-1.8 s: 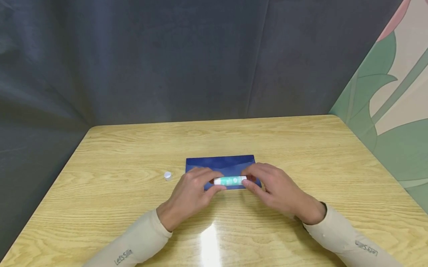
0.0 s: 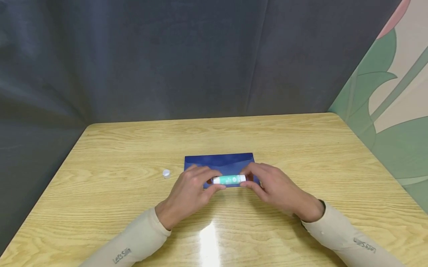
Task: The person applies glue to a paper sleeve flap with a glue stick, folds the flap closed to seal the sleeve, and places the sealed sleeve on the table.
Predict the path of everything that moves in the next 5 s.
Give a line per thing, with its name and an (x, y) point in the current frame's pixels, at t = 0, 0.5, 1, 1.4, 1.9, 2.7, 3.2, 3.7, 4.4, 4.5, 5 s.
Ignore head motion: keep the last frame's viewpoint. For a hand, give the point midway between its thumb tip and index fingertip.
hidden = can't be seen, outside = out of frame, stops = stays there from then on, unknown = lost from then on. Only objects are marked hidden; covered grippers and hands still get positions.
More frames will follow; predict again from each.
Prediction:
green and white glue stick: (229, 179) (231, 181) (232, 182) (230, 183) (233, 185) (234, 192) (239, 189) stops
left hand: (229, 184) (229, 185) (230, 187) (230, 186) (232, 188) (234, 195) (199, 182) (175, 173) (174, 179) (174, 178) (179, 177)
right hand: (247, 182) (248, 185) (251, 189) (252, 189) (240, 189) (240, 196) (243, 193) stops

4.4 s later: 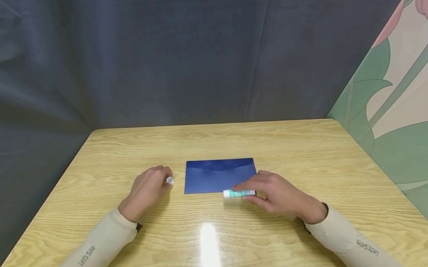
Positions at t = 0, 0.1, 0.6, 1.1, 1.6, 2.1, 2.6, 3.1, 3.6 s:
small white glue cap: (170, 180) (171, 179) (175, 177) (191, 184) (214, 192) (222, 193) stops
left hand: (176, 183) (176, 181) (181, 180) (196, 188) (221, 195) (228, 197) stops

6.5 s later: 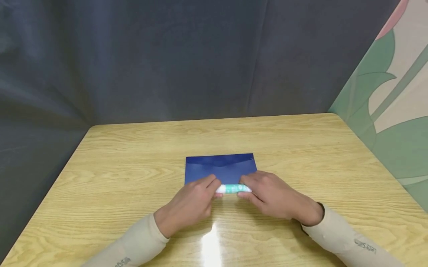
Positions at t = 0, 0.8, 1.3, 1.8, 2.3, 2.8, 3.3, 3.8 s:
green and white glue stick: (236, 188) (236, 194) (244, 184) (254, 171) (252, 164) (256, 166) stops
small white glue cap: (221, 189) (222, 189) (231, 180) (244, 165) (245, 158) (250, 158) (253, 158) (256, 157)
left hand: (224, 194) (226, 193) (216, 189) (213, 192) stops
right hand: (247, 195) (240, 198) (247, 189) (256, 176) (255, 168) (258, 171) stops

